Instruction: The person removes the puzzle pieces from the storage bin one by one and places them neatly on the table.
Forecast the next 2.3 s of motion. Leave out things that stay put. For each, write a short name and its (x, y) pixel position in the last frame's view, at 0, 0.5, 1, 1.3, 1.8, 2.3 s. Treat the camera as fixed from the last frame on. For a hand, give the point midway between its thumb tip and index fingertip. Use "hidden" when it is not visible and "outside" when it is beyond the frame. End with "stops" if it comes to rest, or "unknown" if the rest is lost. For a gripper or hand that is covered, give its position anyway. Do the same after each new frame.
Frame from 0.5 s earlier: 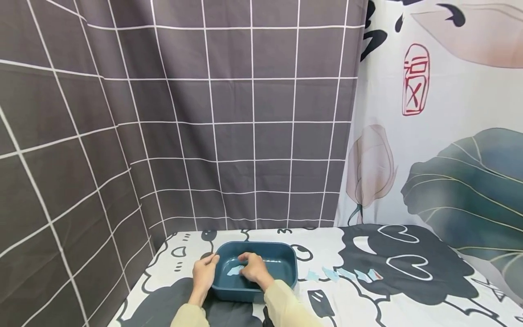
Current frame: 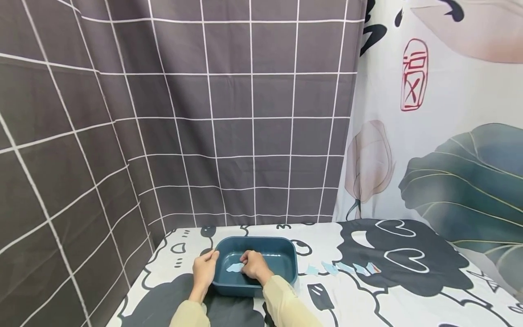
light blue puzzle piece: (235, 268) (242, 262) (249, 255) (258, 251) (292, 236) (345, 246)

